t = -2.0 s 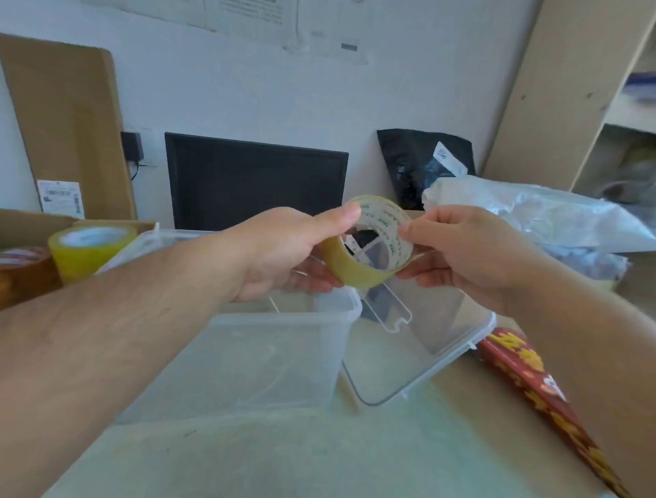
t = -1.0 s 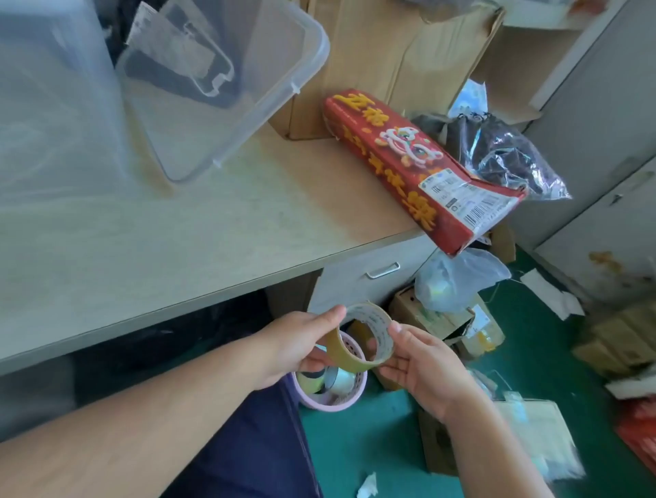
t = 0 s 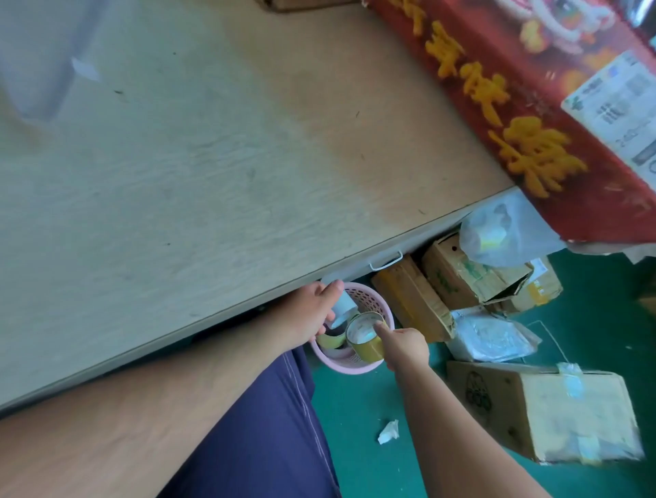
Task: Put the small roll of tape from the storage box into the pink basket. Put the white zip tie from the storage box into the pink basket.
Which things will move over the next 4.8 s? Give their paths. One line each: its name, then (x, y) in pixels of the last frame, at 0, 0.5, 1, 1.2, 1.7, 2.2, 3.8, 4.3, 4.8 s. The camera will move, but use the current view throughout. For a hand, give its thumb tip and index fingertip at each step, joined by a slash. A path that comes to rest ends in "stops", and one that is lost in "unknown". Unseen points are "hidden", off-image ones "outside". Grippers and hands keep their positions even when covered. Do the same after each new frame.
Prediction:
small yellowish tape roll: (367, 336) (350, 345) (350, 345) (350, 345) (350, 345) hidden hidden hidden hidden
left hand: (338, 278)/(337, 299) (344, 281)/(340, 300) (350, 286)/(346, 303) (352, 293)/(346, 312) (376, 343)/(398, 359) unknown
right hand: (377, 322)/(383, 344) (389, 309)/(394, 332) (391, 314)/(388, 335) (399, 314)/(388, 335) (463, 319)/(427, 337) unknown

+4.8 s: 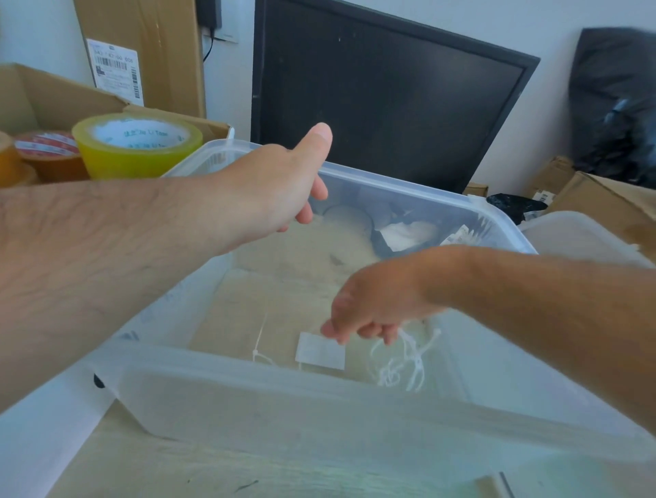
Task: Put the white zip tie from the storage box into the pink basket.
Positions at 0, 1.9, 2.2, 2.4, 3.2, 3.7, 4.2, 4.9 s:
bunch of white zip ties: (398, 354) (217, 342) (238, 349) (350, 306) (544, 180) outside outside outside
left hand: (324, 123)/(327, 199) (279, 54)/(299, 120) (281, 59)/(296, 121) (283, 66)/(297, 127) outside/(377, 102) unknown
right hand: (324, 342)/(352, 349) (189, 358)/(207, 352) (228, 374)/(235, 377) (310, 326)/(324, 328) (547, 202)/(568, 230) unknown

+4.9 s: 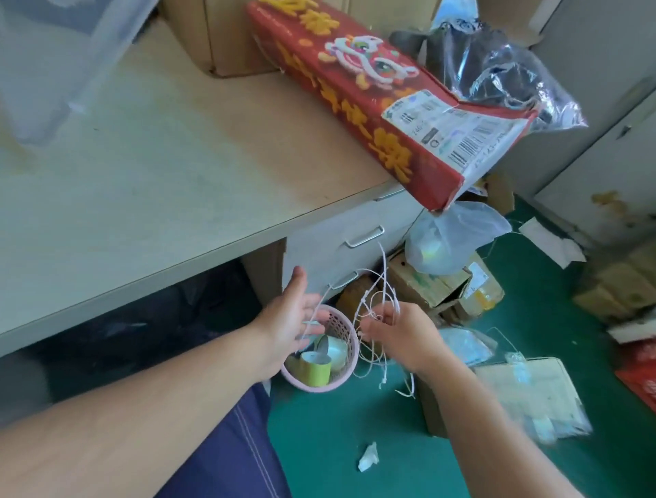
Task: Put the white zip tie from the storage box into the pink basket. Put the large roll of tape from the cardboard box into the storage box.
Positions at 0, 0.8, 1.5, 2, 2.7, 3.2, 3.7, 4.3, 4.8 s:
bunch of white zip ties: (377, 313) (356, 306) (331, 338) (325, 329) (329, 329) (329, 329) (329, 329) hidden hidden
left hand: (302, 268)/(321, 297) (310, 267)/(314, 301) (300, 272)/(298, 300) (296, 277)/(293, 302) (309, 271)/(309, 304) (253, 271)/(275, 299) outside/(34, 350) unknown
right hand: (361, 320)/(365, 332) (349, 302)/(343, 306) (317, 328)/(313, 341) (340, 312)/(330, 330) (382, 324)/(355, 335) (384, 306)/(355, 323) (216, 232)/(151, 282) unknown

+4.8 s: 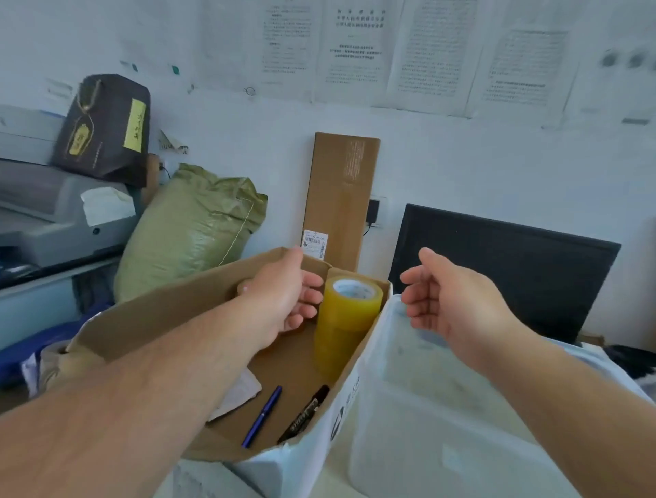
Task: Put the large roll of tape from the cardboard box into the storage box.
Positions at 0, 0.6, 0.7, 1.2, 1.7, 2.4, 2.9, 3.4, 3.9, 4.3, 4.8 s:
large yellow tape roll: (353, 301) (353, 301) (354, 300) (352, 296) (414, 279) (461, 381) (413, 389) (414, 390) (429, 383) stops
large yellow tape roll: (342, 334) (342, 334) (342, 334) (342, 334) (342, 334) (342, 334) (342, 334) (342, 334) (342, 334) (342, 334) (357, 316)
left hand: (295, 249)/(322, 284) (349, 278)/(324, 294) (350, 284)/(328, 298) (329, 278)/(321, 298) (386, 255)/(393, 266) (414, 274)/(408, 313) (406, 272)/(408, 297) (408, 272)/(408, 296) (380, 264)/(392, 287) (327, 274)/(312, 292) (329, 308)/(321, 318)
right hand: (421, 252)/(400, 283) (416, 273)/(400, 294) (413, 273)/(398, 294) (417, 276)/(400, 297) (433, 251)/(419, 266) (478, 362)/(492, 379) (429, 383)/(432, 389) (417, 373)/(426, 376) (433, 291)/(425, 303) (424, 291)/(414, 305) (415, 298)/(409, 311)

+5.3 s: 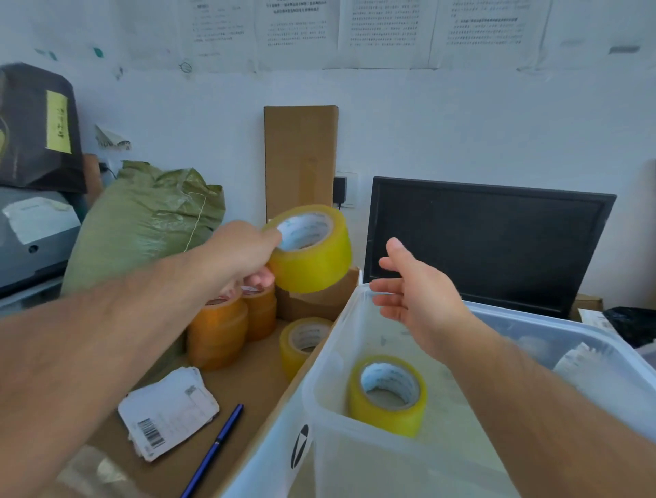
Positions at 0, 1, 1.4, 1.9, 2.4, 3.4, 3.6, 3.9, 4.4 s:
large yellow tape roll: (308, 249) (410, 360) (395, 365) (390, 374) stops
large yellow tape roll: (306, 346) (306, 346) (306, 346) (306, 346) (306, 346) (299, 303) (310, 252) (409, 297) (423, 332)
left hand: (272, 236)/(268, 268) (374, 268)/(374, 318) (366, 267)/(371, 297) (359, 265)/(367, 290) (284, 268)/(284, 296) (288, 266)/(287, 294) (293, 212)/(291, 243) (399, 235)/(392, 278) (367, 258)/(363, 274)
right hand: (390, 242)/(376, 265) (433, 333)/(445, 356) (421, 357)/(424, 369) (429, 302)/(430, 319) (403, 286)/(393, 312) (400, 275)/(389, 312) (401, 257)/(390, 287) (420, 239)/(394, 269) (461, 303)/(461, 323)

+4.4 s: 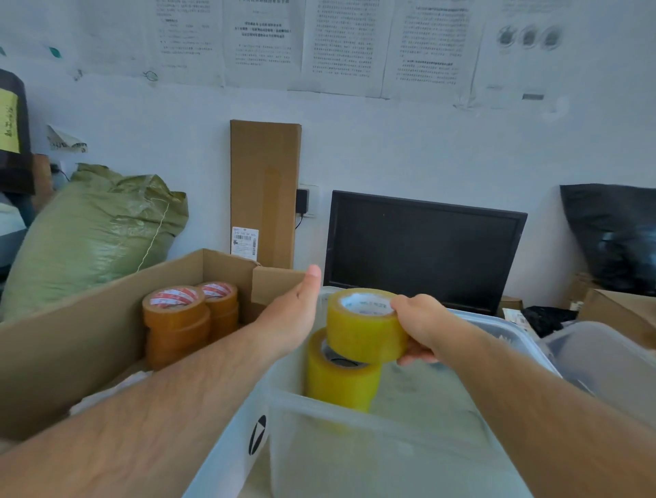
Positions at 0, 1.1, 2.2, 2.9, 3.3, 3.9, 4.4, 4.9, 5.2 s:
large yellow tape roll: (366, 324) (347, 328) stops
orange tape roll: (173, 306) (173, 306) (170, 306) (173, 309) (159, 297) (211, 292) (215, 302) (224, 286) (289, 258)
orange tape roll: (178, 333) (178, 333) (178, 333) (178, 333) (178, 333) (178, 333) (173, 329) (156, 272) (195, 261)
left hand: (319, 262)/(319, 277) (301, 261)/(306, 281) (169, 293)/(141, 324) (166, 306)/(149, 337) (141, 280)/(142, 315) (184, 256)/(200, 303) (160, 322)/(140, 353) (132, 269)/(132, 283) (169, 242)/(168, 258)
right hand: (400, 301)/(400, 317) (389, 273)/(388, 294) (233, 265)/(227, 307) (232, 264)/(224, 306) (229, 266)/(223, 307) (243, 270)/(236, 276) (248, 264)/(251, 268) (259, 263)/(253, 280) (316, 246)/(313, 272)

